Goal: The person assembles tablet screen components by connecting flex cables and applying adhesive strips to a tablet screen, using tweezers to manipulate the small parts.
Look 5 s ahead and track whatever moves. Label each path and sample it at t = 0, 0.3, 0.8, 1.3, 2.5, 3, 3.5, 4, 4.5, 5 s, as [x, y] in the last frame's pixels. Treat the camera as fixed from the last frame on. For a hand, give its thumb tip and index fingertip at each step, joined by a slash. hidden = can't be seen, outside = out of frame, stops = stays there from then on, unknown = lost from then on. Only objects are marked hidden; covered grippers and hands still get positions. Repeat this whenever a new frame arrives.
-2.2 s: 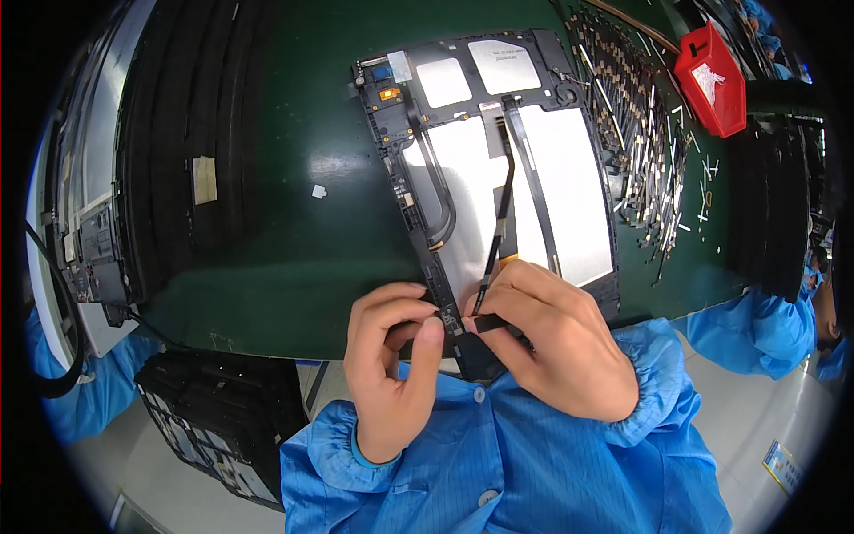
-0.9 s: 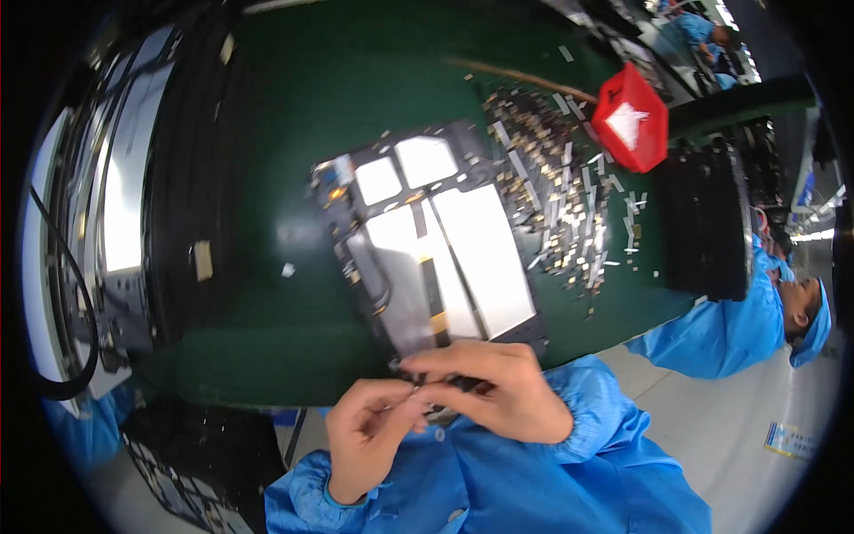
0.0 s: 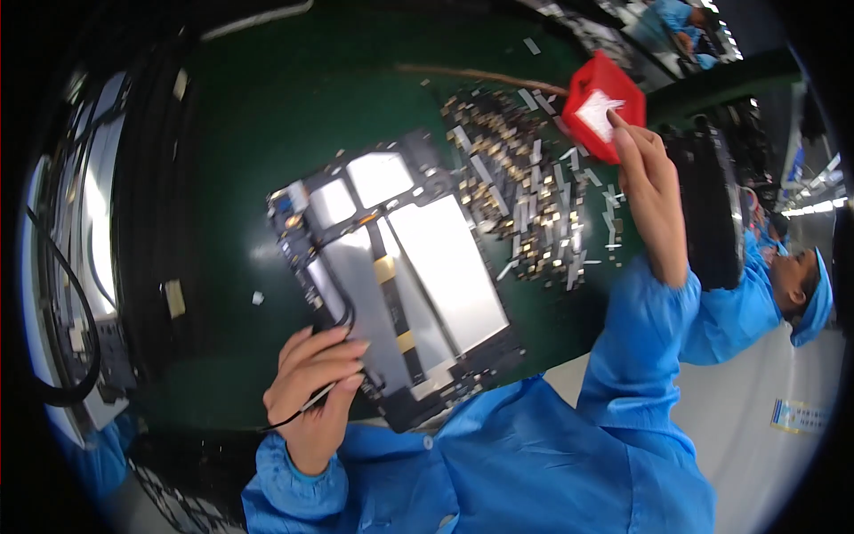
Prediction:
tablet screen assembly: [394, 278] [394, 278] [394, 278] [394, 278] [394, 278] [394, 278] [392, 280] outside [43, 220] [65, 224]
thin black flex cable: [318, 398] [338, 379] [332, 376] [382, 326] [377, 296] [378, 302] [378, 302] outside [47, 249] [65, 238]
black tweezers: hidden hidden hidden hidden hidden hidden hidden hidden [213, 293] [167, 335]
left hand: [356, 363]/[346, 361] [379, 359]/[371, 348] [375, 364]/[367, 350] [377, 316]/[380, 308] [396, 375]/[378, 301] [371, 328]/[361, 268] [358, 404]/[327, 345] [332, 314]/[306, 253] unknown
right hand: [618, 135]/[611, 119] [428, 396]/[426, 375] [426, 395]/[405, 374] [423, 396]/[402, 382] [424, 404]/[413, 366] [427, 435]/[417, 358] [499, 334]/[500, 273] [614, 37]/[598, 13] [127, 290]/[156, 130] [124, 340]/[123, 203]

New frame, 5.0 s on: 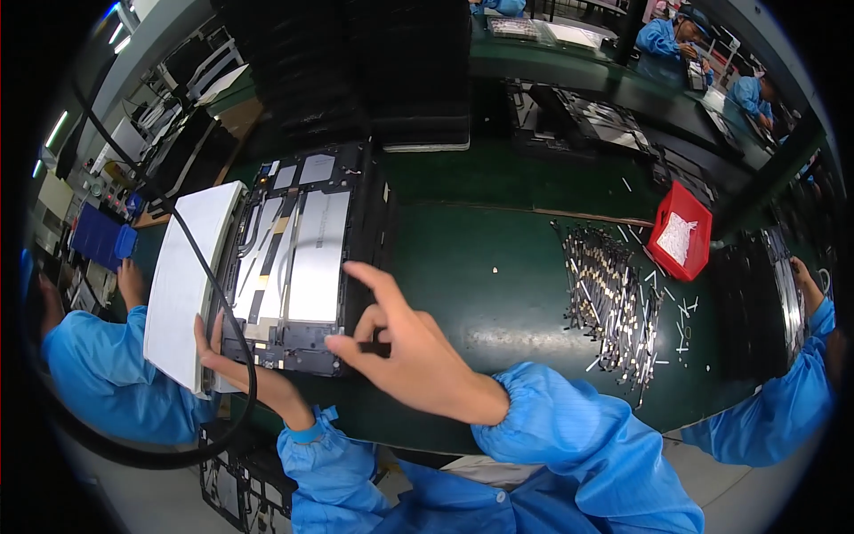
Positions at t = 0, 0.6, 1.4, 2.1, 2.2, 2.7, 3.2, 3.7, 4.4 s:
tablet screen assembly: [296, 254] [346, 262] stops
tablet screen assembly: hidden [772, 288] [772, 288] [763, 316] [749, 318] [566, 339] [529, 348] stops
thin black flex cable: hidden hidden hidden hidden hidden hidden hidden [644, 350] [601, 398]
black tweezers: [374, 348] hidden hidden [765, 404] [753, 406] [650, 410] [602, 320] [592, 357] [563, 439]
left hand: [203, 360]/[203, 314] [367, 431]/[309, 386] [758, 341]/[721, 301] [763, 332]/[759, 335] [742, 349]/[738, 350] [461, 439]/[475, 423] [443, 447]/[428, 399] [461, 493]/[453, 440] [466, 485]/[488, 466]
right hand: [338, 341]/[359, 264] [658, 354]/[638, 313] [779, 357]/[774, 342] [784, 402]/[785, 380] [770, 416]/[769, 397] [663, 389]/[626, 392] [598, 315]/[607, 311] [655, 328]/[657, 334] [539, 442]/[542, 431]

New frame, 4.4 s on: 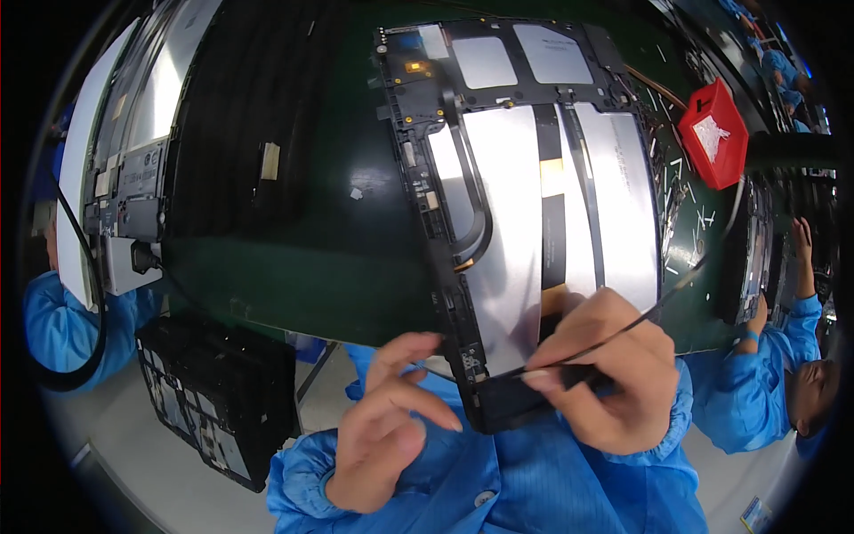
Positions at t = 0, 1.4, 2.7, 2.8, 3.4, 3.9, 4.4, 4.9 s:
thin black flex cable: [647, 318] [533, 227] [491, 383] [457, 426] [401, 369] [470, 312] [468, 252] [493, 281]
black tweezers: [576, 375] [510, 373] hidden hidden hidden hidden hidden hidden
left hand: [417, 435]/[449, 398] [463, 365]/[437, 352] [467, 428]/[461, 405] [437, 444]/[426, 407] [482, 362]/[447, 340] [473, 310]/[467, 298] [493, 292]/[491, 270] [496, 263]/[494, 252]
right hand: [535, 372]/[545, 357] [505, 369]/[508, 358] [520, 435]/[502, 414] [504, 483]/[470, 463] [737, 181]/[733, 154] [514, 384]/[519, 361] [525, 390]/[515, 358] [520, 394]/[508, 368]

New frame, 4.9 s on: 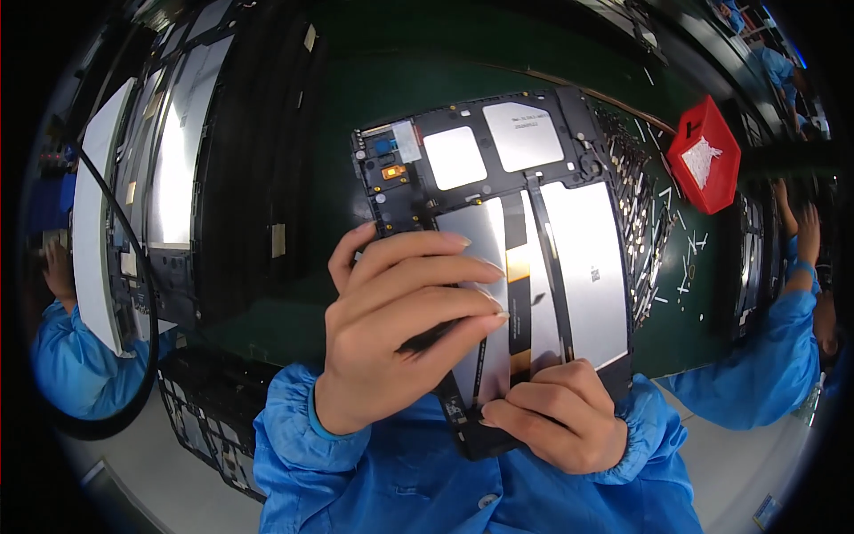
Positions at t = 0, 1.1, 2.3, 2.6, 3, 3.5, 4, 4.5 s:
tablet screen assembly: [507, 260] [507, 260] [418, 193] [137, 138] [134, 148] stops
thin black flex cable: [483, 334] [485, 303] [326, 245] [106, 165] [127, 155] hidden hidden hidden
thin black flex cable: hidden hidden hidden hidden hidden [639, 222] [534, 387] [456, 340]
black tweezers: hidden hidden hidden [659, 360] [670, 301] [659, 268] [654, 425] [604, 425]
left hand: [483, 324]/[480, 317] [464, 455]/[478, 292] [241, 454]/[198, 284] [59, 245]/[84, 176] [72, 212]/[71, 180] [382, 445]/[382, 435] [566, 447]/[572, 429] [385, 344]/[379, 353]
right hand: [508, 428]/[495, 408] [511, 443]/[511, 411] [609, 414]/[633, 308] [657, 346]/[641, 312] [652, 281]/[651, 271] [641, 258]/[643, 261] [597, 426]/[609, 412] [667, 269]/[667, 270]

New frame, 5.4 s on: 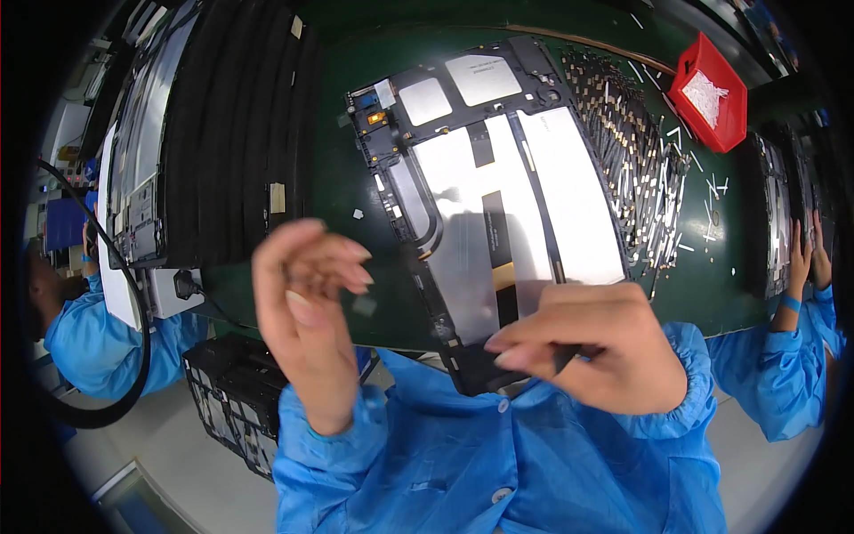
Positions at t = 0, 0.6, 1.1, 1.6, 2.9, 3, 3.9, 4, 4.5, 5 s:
thin black flex cable: [487, 347] [631, 261] [528, 223] [509, 221] [464, 235] [444, 282] [437, 401] [456, 388] [371, 330] [435, 285]
black tweezers: [566, 355] [622, 310] [494, 339] [490, 335] [498, 335] [499, 346] hidden hidden hidden hidden
left hand: [294, 301]/[316, 224] [429, 426]/[442, 350] [432, 349]/[428, 338] [447, 340]/[427, 332] [447, 339]/[427, 337] [446, 339]/[429, 338] [426, 362]/[412, 329] [469, 378]/[483, 360] [436, 305]/[424, 298] [435, 284]/[432, 272]
right hand: [521, 363]/[507, 346] [553, 310]/[555, 293] [493, 343]/[492, 328] [485, 342]/[488, 318] [493, 343]/[472, 322] [475, 375]/[463, 349] [475, 426]/[449, 411] [507, 434]/[482, 423] [695, 159]/[685, 143] [506, 349]/[494, 321]

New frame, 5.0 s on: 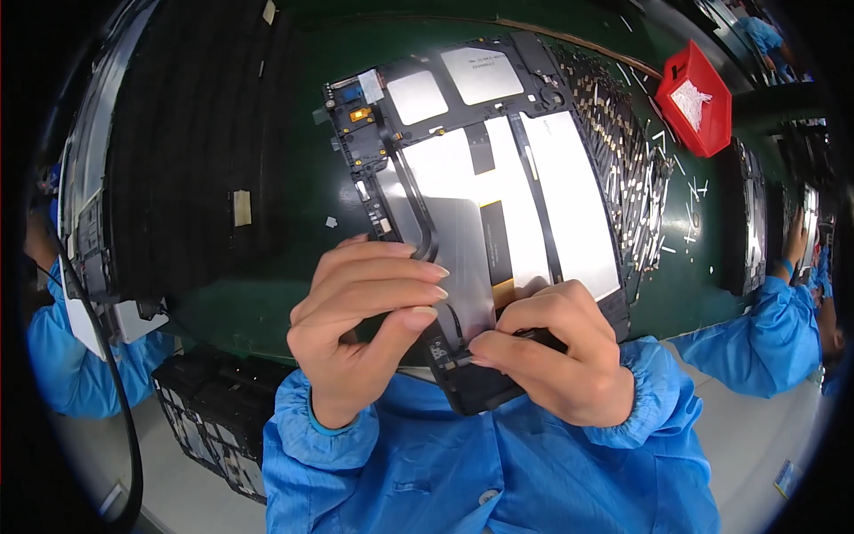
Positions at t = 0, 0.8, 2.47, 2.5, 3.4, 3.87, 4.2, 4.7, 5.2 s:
tablet screen assembly: [483, 207] [483, 207] [483, 207] [483, 207] [483, 207] [483, 207] [483, 207] [480, 216] [430, 196]
thin black flex cable: [434, 304] [466, 267] [466, 235] [465, 235] [460, 259] [457, 249] [461, 238] [463, 246] [317, 274]
black tweezers: hidden hidden [610, 210] [604, 209] [485, 225] [476, 219] [535, 185] [631, 284] hidden
left hand: [432, 303]/[430, 291] [458, 256]/[459, 241] [449, 425]/[452, 308] [455, 417]/[454, 300] [450, 405]/[461, 301] [445, 425]/[461, 289] [449, 392]/[448, 217] [367, 307]/[362, 210] [380, 457]/[243, 277]
right hand: [505, 365]/[495, 339] [502, 376]/[486, 350] [559, 192]/[494, 200] [558, 170]/[486, 187] [486, 229]/[474, 201] [487, 225]/[468, 182] [488, 202]/[479, 121] [590, 276]/[608, 224] [626, 333]/[641, 225]

